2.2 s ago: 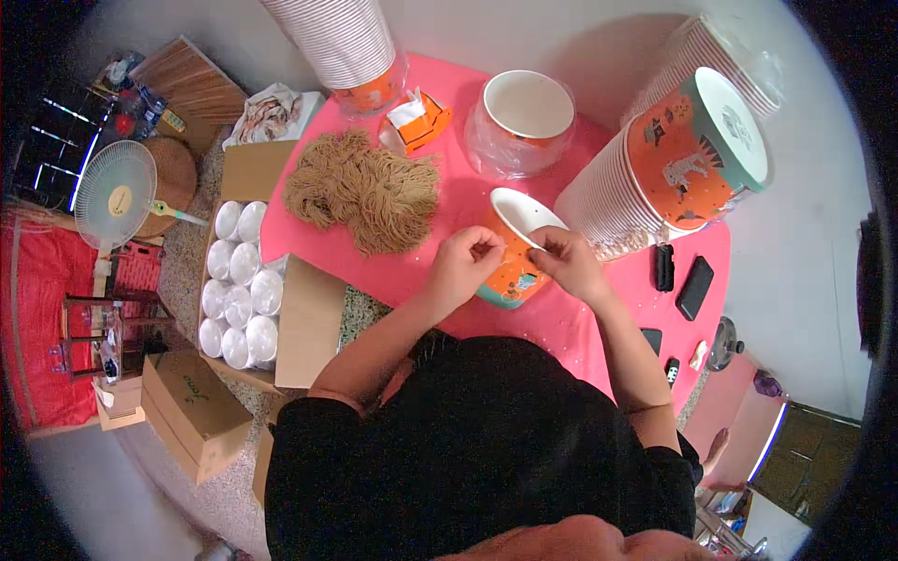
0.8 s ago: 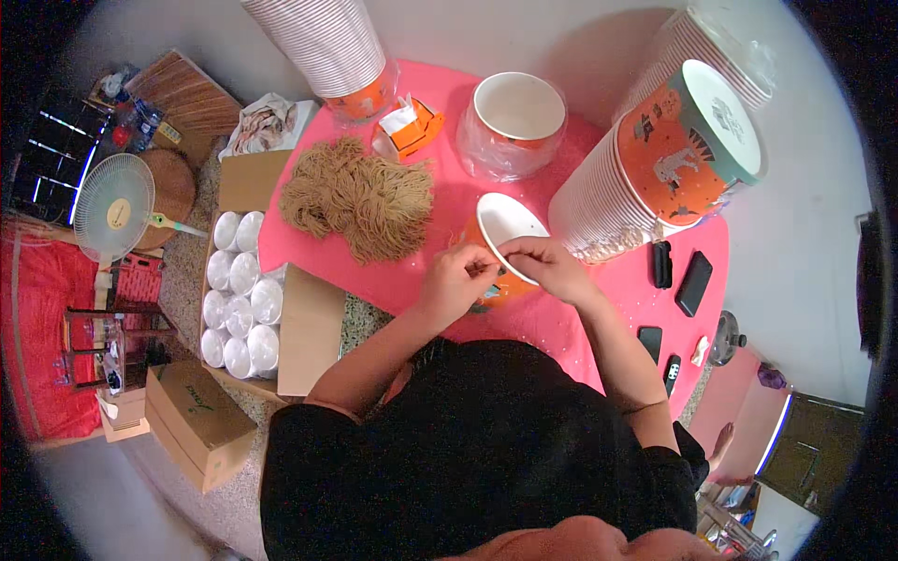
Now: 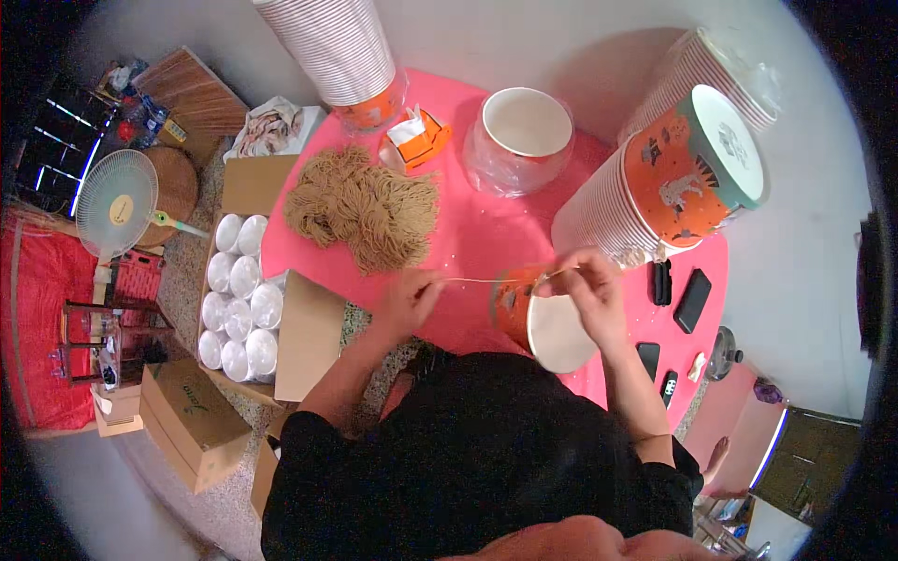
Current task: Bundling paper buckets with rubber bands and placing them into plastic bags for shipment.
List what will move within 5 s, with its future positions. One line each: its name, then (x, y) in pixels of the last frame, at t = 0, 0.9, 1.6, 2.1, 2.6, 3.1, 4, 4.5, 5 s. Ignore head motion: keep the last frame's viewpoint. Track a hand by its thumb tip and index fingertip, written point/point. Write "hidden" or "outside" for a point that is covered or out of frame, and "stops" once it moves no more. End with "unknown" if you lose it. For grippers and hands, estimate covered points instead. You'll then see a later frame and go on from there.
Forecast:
orange and green paper bucket: (547, 317) (548, 283) (557, 299) (557, 299) (557, 299) (553, 304) stops
piece of tan twine: (491, 280) (560, 271) (501, 300) (503, 304) (507, 313) (517, 304) (513, 308) (509, 305) (507, 304)
left hand: (440, 287)/(442, 273) (448, 284)/(460, 271) (487, 277)/(497, 279) (478, 274)/(487, 269) (498, 285)/(501, 288) (509, 312)/(511, 305) (500, 310)/(503, 304) stops
right hand: (564, 272)/(561, 270) (720, 281)/(719, 281) (545, 326)/(542, 310) (530, 325)/(529, 323) (525, 329)/(522, 324) (520, 292)/(521, 287) (534, 309)/(533, 302) (516, 303)/(517, 299) (511, 305)/(510, 313)

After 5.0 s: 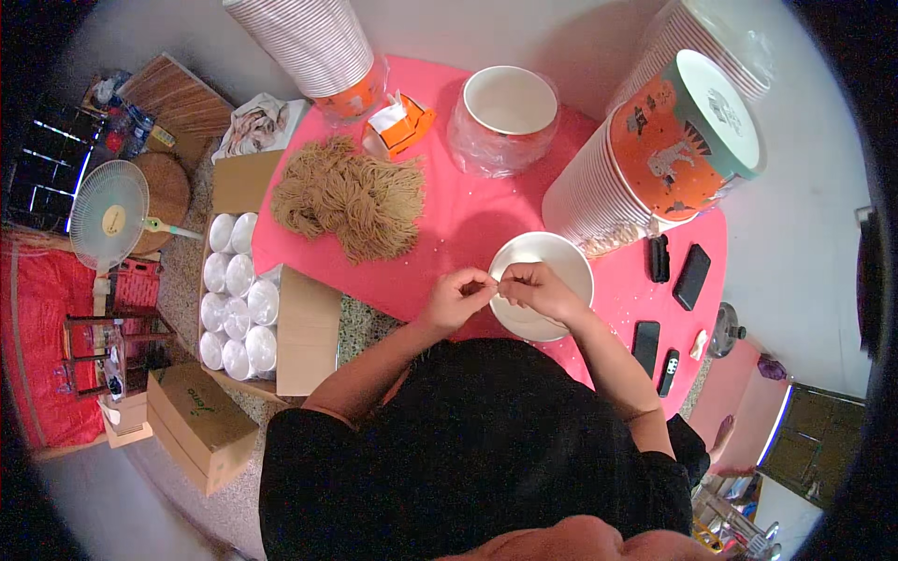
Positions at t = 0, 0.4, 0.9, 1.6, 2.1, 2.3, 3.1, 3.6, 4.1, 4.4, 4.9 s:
orange and green paper bucket: (540, 286) (540, 286) (540, 286) (540, 286) (540, 286) (540, 286) (540, 286) (540, 286) (540, 286) (538, 280) (566, 338)
piece of tan twine: (498, 288) (495, 284) (493, 284) (491, 285) (492, 281) (493, 281) (495, 279) (501, 281) (507, 282) (504, 290) (542, 299)
left hand: (493, 291)/(493, 285) (490, 285)/(493, 283) (488, 277)/(489, 276) (483, 276)/(485, 279) (483, 274)/(487, 278) (486, 281)/(489, 278) (489, 279)/(494, 281) (490, 286)/(490, 284) (503, 290)/(499, 284) (498, 295)/(496, 292) (482, 294)/(479, 288)
right hand: (502, 289)/(502, 296) (498, 282)/(500, 294) (499, 283)/(503, 281) (494, 288)/(495, 285) (501, 279)/(501, 276) (501, 282)/(502, 279) (502, 280)/(500, 275) (512, 278)/(513, 282) (511, 283)/(513, 278) (513, 292)/(512, 298) (539, 270)/(535, 276)

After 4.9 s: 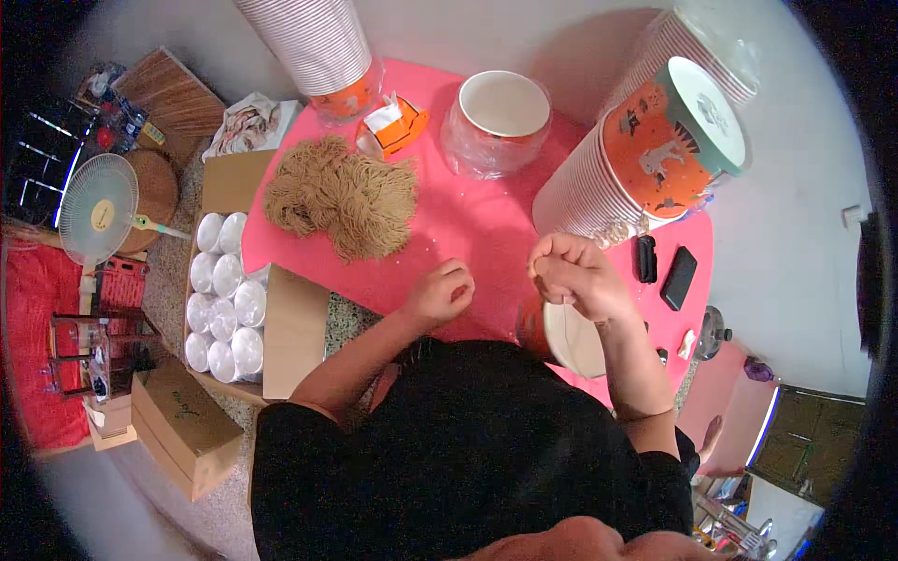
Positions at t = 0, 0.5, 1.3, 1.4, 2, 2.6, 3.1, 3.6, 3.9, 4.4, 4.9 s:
orange and green paper bucket: (564, 328) (521, 262) (513, 225) (513, 225) (513, 225) (516, 223) (529, 226) (531, 227) (519, 233) (516, 230) (521, 240)
piece of tan twine: (539, 290) (544, 260) (521, 235) (520, 235) (516, 213) (522, 214) (538, 217) (535, 228) (538, 236) (471, 261) (491, 245)
left hand: (475, 291)/(472, 285) (478, 247)/(474, 217) (499, 275)/(509, 292) (496, 280)/(506, 297) (495, 288)/(499, 293) (461, 272)/(474, 256) (466, 277)/(480, 257) (471, 267)/(484, 255) (453, 251)/(446, 231) (456, 236)/(459, 234) (484, 242)/(487, 242)
right hand: (536, 262)/(532, 268) (570, 210)/(544, 195) (551, 180)/(541, 170) (552, 179)/(543, 170) (506, 288)/(501, 282) (520, 264)/(524, 258) (518, 275)/(520, 267) (509, 287)/(505, 271) (481, 276)/(480, 260) (479, 267)/(480, 253) (502, 245)/(503, 241)

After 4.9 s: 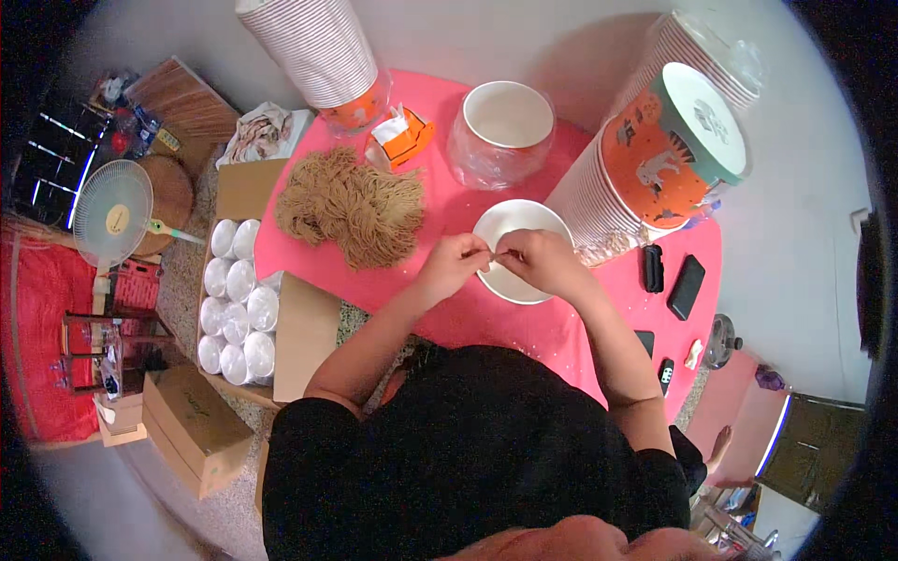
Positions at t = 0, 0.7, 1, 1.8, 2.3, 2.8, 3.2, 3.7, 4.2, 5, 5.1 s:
orange and green paper bucket: (523, 252) (522, 254) (522, 258) (524, 257) (521, 256) (521, 256) (521, 256) (521, 256) (520, 261) (507, 241) (513, 272)
piece of tan twine: (494, 257) (486, 243) (492, 245) (484, 253) (480, 250) (480, 252) (483, 256) (492, 261) (492, 273) (519, 286) (513, 283)
left hand: (487, 253)/(491, 253) (478, 243)/(481, 247) (475, 249)/(477, 246) (480, 251)/(481, 250) (473, 248)/(472, 246) (471, 248)/(473, 250) (474, 254)/(476, 250) (483, 263)/(484, 253) (475, 274)/(472, 271) (462, 278)/(459, 260) (463, 279)/(457, 252)
right hand: (504, 257)/(506, 253) (498, 248)/(499, 244) (509, 247)/(510, 240) (485, 249)/(487, 255) (481, 255)/(482, 253) (484, 253)/(482, 249) (490, 256)/(493, 257) (497, 266)/(500, 265) (504, 278)/(503, 279) (578, 328)/(576, 314) (573, 347)/(579, 314)

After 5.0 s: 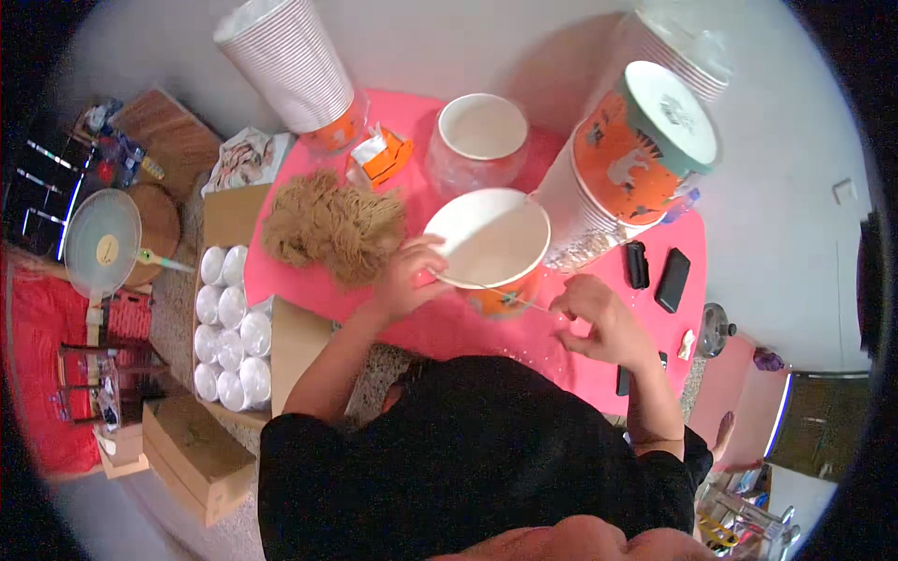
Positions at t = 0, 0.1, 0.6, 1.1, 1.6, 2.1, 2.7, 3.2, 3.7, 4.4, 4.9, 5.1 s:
orange and green paper bucket: (488, 250) (496, 279) (711, 142) (658, 129) (644, 140) stops
orange and green paper bucket: (480, 137) (480, 137) (480, 137) (480, 137) (480, 137) (476, 135) (502, 257) (500, 255) (492, 245) (493, 250) (504, 279) (513, 286)
piece of tan twine: (505, 293) (499, 291) (553, 259) (623, 216) hidden hidden hidden hidden hidden hidden hidden hidden
piece of tan twine: hidden hidden hidden hidden hidden hidden hidden hidden (483, 297) (472, 282) (465, 304) (468, 303)
left hand: (448, 290)/(443, 272) (448, 290)/(440, 265) (598, 293)/(618, 62) (643, 165)/(613, 41) (483, 201)/(477, 172) (474, 180)/(436, 142) (416, 142)/(396, 119) (405, 248)/(403, 242) (474, 299)/(473, 294) (465, 278)/(460, 277) (466, 310)/(463, 309) (469, 308)/(462, 290)
right hand: (565, 328)/(562, 314) (561, 346)/(564, 314) (816, 136)/(795, 117) (717, 100)/(714, 125) (664, 189)/(672, 157) (468, 174)/(465, 169) (510, 317)/(501, 310) (516, 312)/(507, 292) (504, 284)/(502, 273) (479, 283)/(476, 274) (477, 311)/(474, 305) (476, 301)/(478, 296)

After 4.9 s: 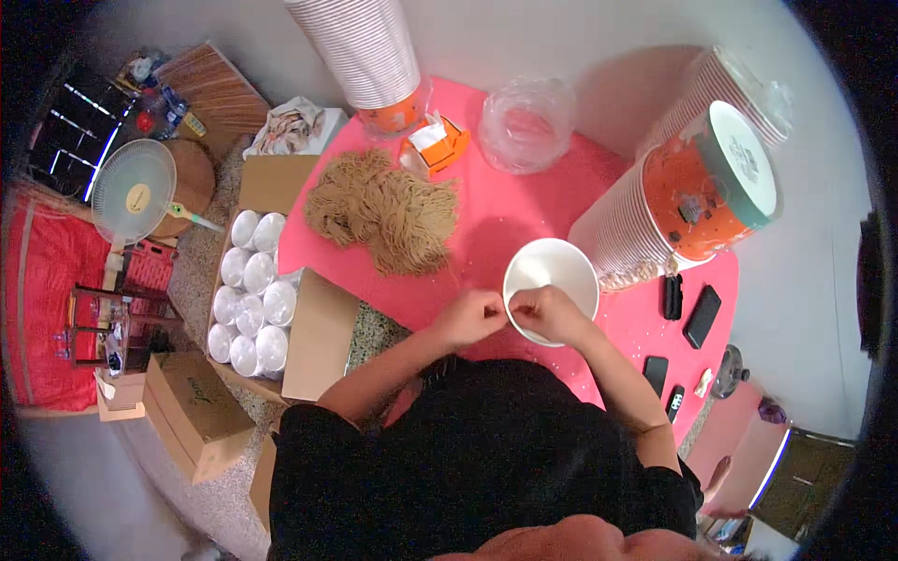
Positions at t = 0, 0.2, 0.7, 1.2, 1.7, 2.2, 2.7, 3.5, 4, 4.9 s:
orange and green paper bucket: (550, 290) (557, 299) (550, 306) (542, 309) (533, 287) (539, 291) (539, 291) (551, 295) stops
piece of tan twine: (505, 309) (508, 308) (535, 313) (539, 311) (547, 296) (476, 307) (480, 268) (516, 300) (504, 290) (509, 301)
left hand: (505, 315)/(501, 312) (508, 313)/(505, 294) (523, 296)/(515, 256) (509, 292)/(512, 267) (485, 288)/(485, 263) (479, 286)/(485, 283) (468, 263)/(476, 267) (507, 311)/(502, 308) (488, 290)/(501, 295) (487, 295)/(486, 295)
right hand: (517, 317)/(514, 311) (517, 307)/(519, 303) (554, 307)/(551, 309) (591, 327)/(588, 325) (678, 322)/(682, 322) (522, 315)/(523, 308) (529, 341)/(532, 335) (526, 289)/(527, 291) (519, 304)/(521, 297) (530, 308)/(532, 302)

